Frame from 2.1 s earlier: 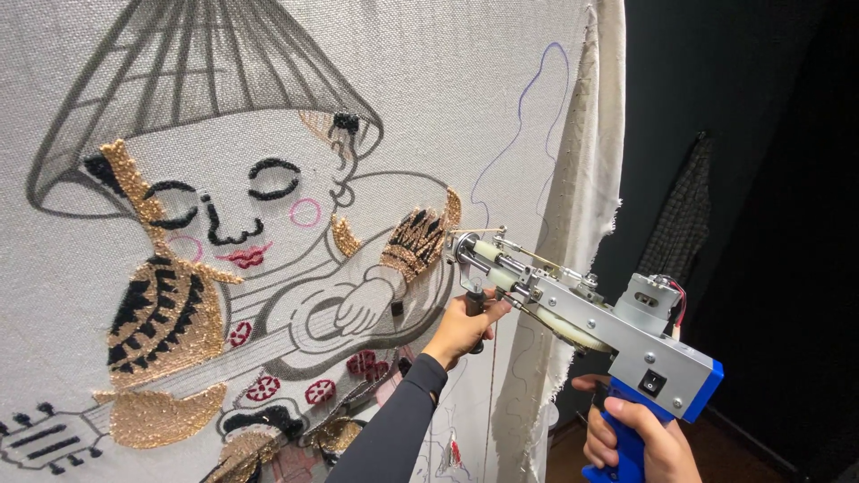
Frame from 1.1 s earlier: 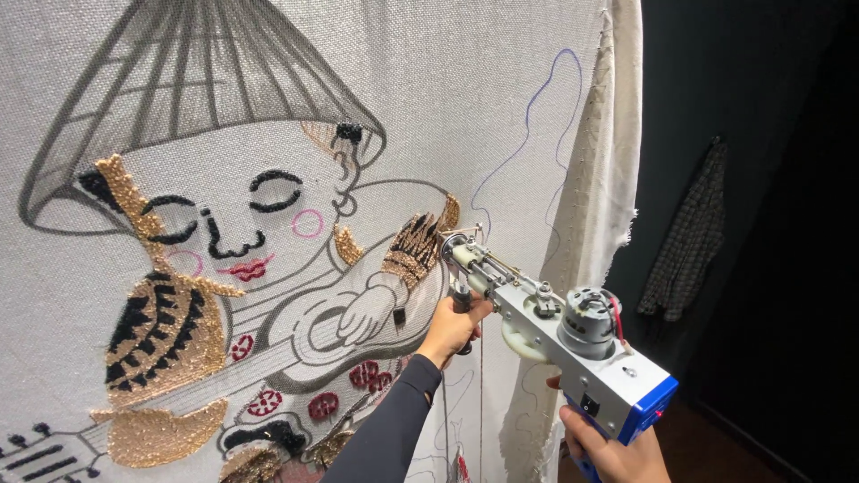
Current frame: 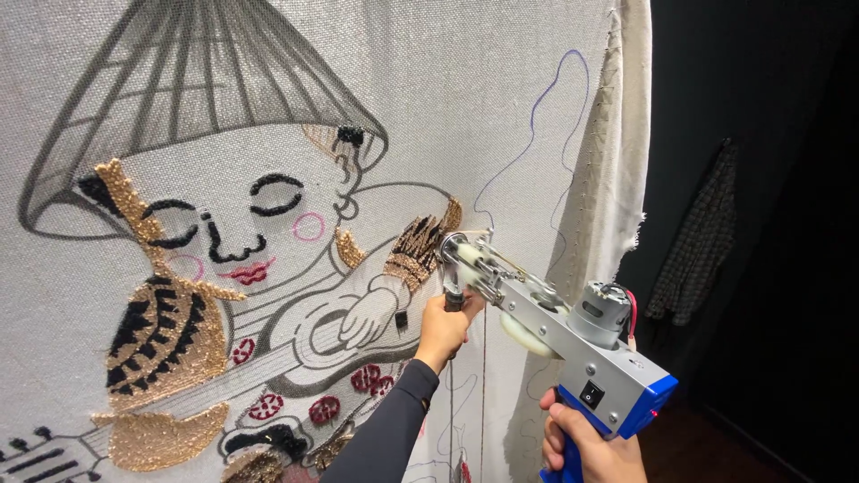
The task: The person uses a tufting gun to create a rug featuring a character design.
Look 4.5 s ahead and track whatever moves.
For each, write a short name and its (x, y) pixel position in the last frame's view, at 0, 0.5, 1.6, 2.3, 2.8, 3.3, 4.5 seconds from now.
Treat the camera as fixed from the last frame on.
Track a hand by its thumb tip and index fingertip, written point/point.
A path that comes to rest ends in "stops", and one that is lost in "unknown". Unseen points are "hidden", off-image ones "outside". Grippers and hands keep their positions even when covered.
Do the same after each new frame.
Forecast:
silver and blue tufting gun: (564, 335) (564, 331) (576, 313) (633, 325) (689, 355) (636, 424) (422, 434)
beige yarn strand: (507, 264) (504, 254) (521, 243) (557, 236) (592, 249) (457, 295) (750, 481)
left hand: (481, 301)/(477, 295) (471, 297)/(473, 290) (477, 276)/(477, 277) (520, 289)/(524, 279) (550, 306)/(553, 311) (478, 374)/(481, 376) (316, 455)/(314, 453)
right hand: (552, 408)/(546, 403) (550, 398)/(536, 392) (560, 386)/(549, 383) (631, 412)/(596, 386) (698, 453)/(652, 416) outside/(484, 427) (782, 191)/(761, 204)

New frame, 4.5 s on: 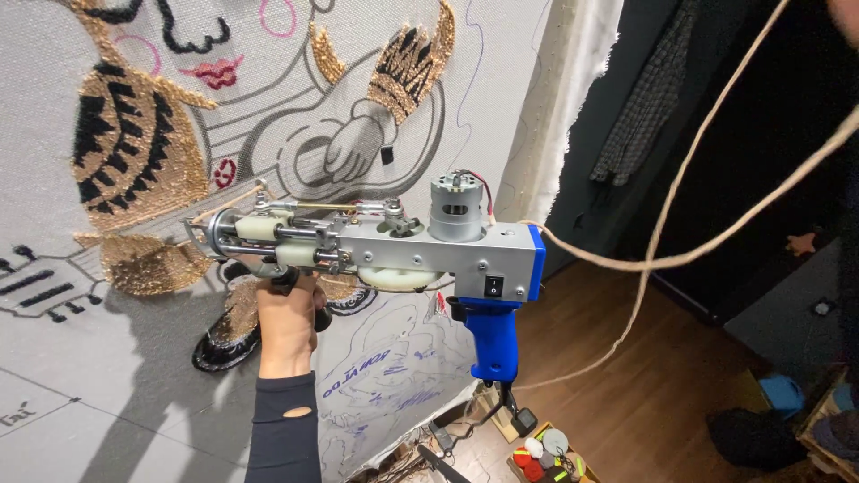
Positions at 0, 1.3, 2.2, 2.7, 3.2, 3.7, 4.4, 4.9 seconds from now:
silver and blue tufting gun: (409, 252) (485, 316) (413, 435) (397, 439) (396, 408) (366, 402) (407, 407) (404, 415)
beige yarn strand: (671, 260) hidden (378, 302) (400, 326) (399, 326) (374, 330) (397, 317) (393, 323)
wire yarn threader with red tag: (440, 303) (440, 303) (440, 303) (440, 303) (440, 303) (434, 248) hidden hidden
left hand: (315, 270)/(312, 269) (381, 296)/(380, 300) (409, 357)/(416, 357) (403, 338)/(390, 312) (403, 323)/(410, 314) (376, 325)/(381, 317) (402, 317)/(411, 312) (402, 319)/(414, 316)
right hand: outside/(728, 13) (601, 251)/(535, 271) (371, 270)/(371, 285) (411, 313)/(410, 324) (450, 263)/(452, 263) (438, 239)/(440, 241) (348, 287)/(341, 283) (345, 297)/(336, 291)

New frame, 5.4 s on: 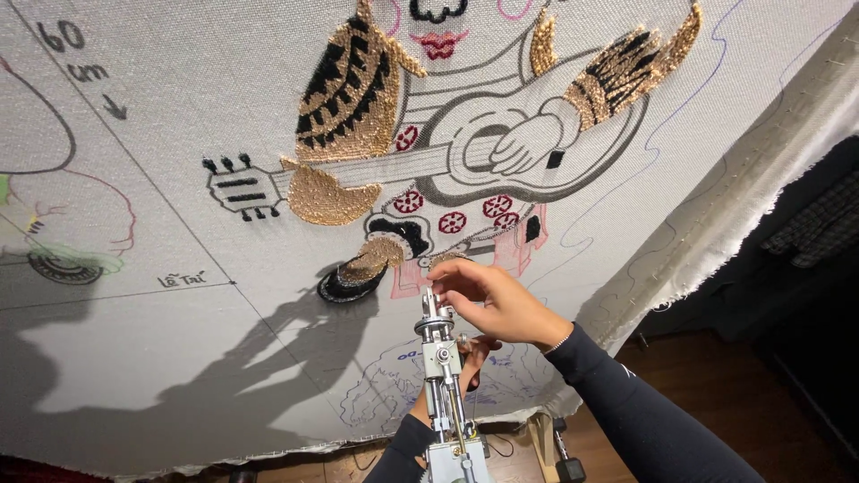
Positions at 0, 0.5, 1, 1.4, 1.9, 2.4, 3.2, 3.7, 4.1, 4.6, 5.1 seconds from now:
silver and blue tufting gun: (455, 448) (454, 453) (450, 463) (446, 467) (445, 477) (435, 467) (437, 460) (439, 460) (440, 459) stops
beige yarn strand: (472, 345) (472, 347) (464, 354) (458, 357) (458, 365) (445, 359) (443, 352) (444, 354) (446, 353) stops
wire yarn threader with red tag: hidden hidden (399, 336) (396, 335) (391, 333) (386, 331) hidden hidden hidden (387, 327) (385, 320)
left hand: (480, 350)/(492, 349) (477, 352)/(492, 344) (481, 355)/(482, 336) (479, 356)/(471, 324) (478, 363)/(465, 322) (454, 353)/(456, 329) (463, 350)/(446, 313) (462, 350)/(445, 308) (462, 353)/(447, 310) (447, 340)/(449, 313) (461, 346)/(455, 347)
right hand: (447, 300)/(429, 278) (434, 319)/(425, 308) (460, 305)/(449, 294) (480, 331)/(471, 321) (478, 319)/(468, 314) (462, 343)/(447, 331) (465, 332)/(464, 318) (461, 363)/(457, 335) (466, 367)/(462, 344) (460, 360)/(451, 335) (467, 358)/(449, 330)

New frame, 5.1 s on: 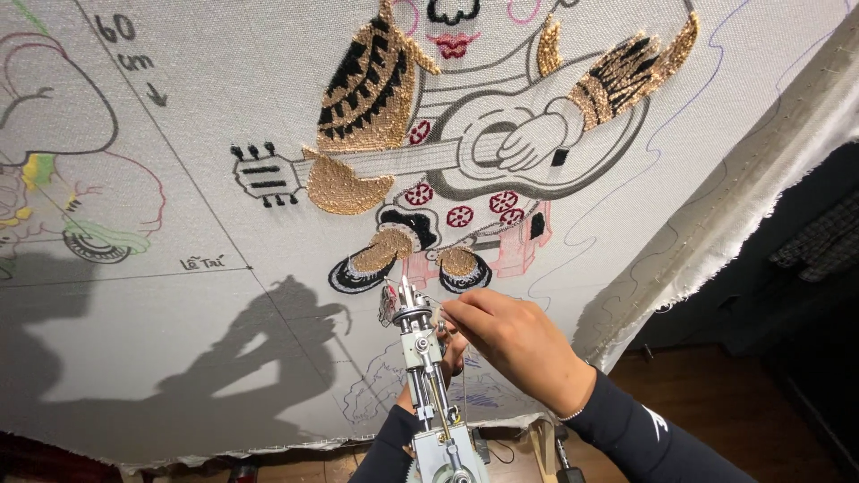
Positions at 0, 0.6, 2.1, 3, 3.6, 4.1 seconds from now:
silver and blue tufting gun: (442, 437) (450, 433) (456, 428) (464, 437) stops
beige yarn strand: (451, 337) (456, 334) (465, 322) (468, 319) (469, 305) (471, 283)
wire yarn threader with red tag: (391, 301) (393, 297) (399, 305) (417, 323) hidden hidden
left hand: (463, 336)/(457, 337) (445, 335)/(452, 337) (467, 328)/(466, 320) (498, 336)/(498, 323) (504, 334)/(490, 339) (497, 330)/(501, 313)
right hand: (465, 333)/(448, 306) (447, 314)/(443, 296) (432, 296)/(428, 281) (461, 278)/(430, 281) (458, 286)/(447, 287) (505, 289)/(497, 287)

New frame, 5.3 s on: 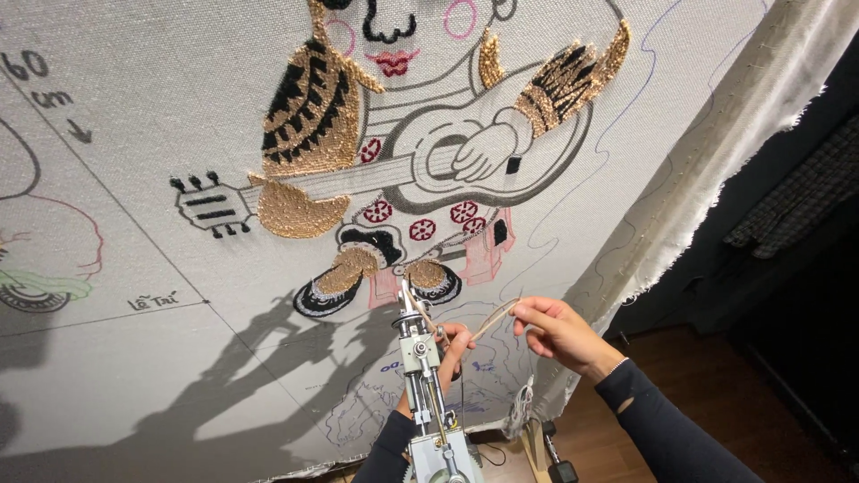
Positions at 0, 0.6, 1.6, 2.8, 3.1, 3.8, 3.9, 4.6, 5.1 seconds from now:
silver and blue tufting gun: (436, 443) (437, 447) (448, 447) (443, 444) (444, 444) (410, 422) (406, 421) (448, 431) (442, 437)
beige yarn strand: (483, 326) (439, 333) (454, 342) (452, 340) (455, 340) (421, 348) (419, 349) (459, 326) (519, 334)
wire yarn threader with red tag: (523, 396) (589, 386) (544, 402) (540, 413) (535, 415) (540, 282) (538, 287) stops
left hand: (465, 336)/(467, 335) (465, 337)/(467, 329) (478, 343)/(481, 347) (473, 338)/(477, 346) (476, 343)/(477, 347) (447, 351)/(449, 347) (442, 348)/(443, 344) (470, 349)/(470, 335) (481, 356)/(477, 332)
right hand: (521, 308)/(512, 317) (550, 311)/(545, 318) (506, 364)/(496, 362) (505, 355)/(493, 357) (493, 355)/(490, 358) (571, 239)/(574, 240) (563, 240)/(567, 240) (484, 335)/(479, 342) (589, 336)/(582, 346)

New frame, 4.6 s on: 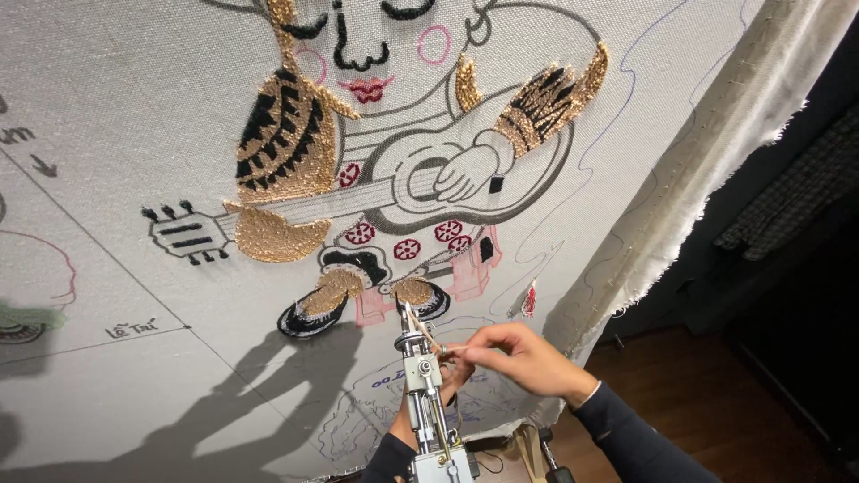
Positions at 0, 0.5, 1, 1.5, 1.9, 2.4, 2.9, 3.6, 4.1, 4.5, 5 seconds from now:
silver and blue tufting gun: (436, 455) (430, 464) (419, 473) (414, 471) (410, 478) (400, 469) (526, 436) (651, 346) (499, 296) (479, 302) (479, 312)
beige yarn strand: (447, 349) (510, 353) (533, 373) (538, 387) (500, 416) (495, 410) (458, 295) (534, 200) (381, 229) (351, 252) (350, 265)
left hand: (459, 369)/(460, 354) (470, 378)/(466, 353) (461, 385)/(459, 360) (457, 384)/(455, 359) (429, 374)/(464, 381) (446, 387)/(455, 389) (455, 360)/(453, 363) (537, 268)/(535, 286) (420, 291)/(420, 294) (394, 307)/(384, 301) (396, 322)/(386, 314)
right hand: (469, 362)/(465, 369) (581, 355)/(574, 364) (639, 389)/(636, 398) (660, 405)/(657, 412) (575, 361)/(568, 368) (552, 385)/(549, 392) outside/(540, 465) (756, 441)/(675, 376) (590, 158)/(588, 154) (576, 123)/(578, 128) (595, 136)/(595, 131)

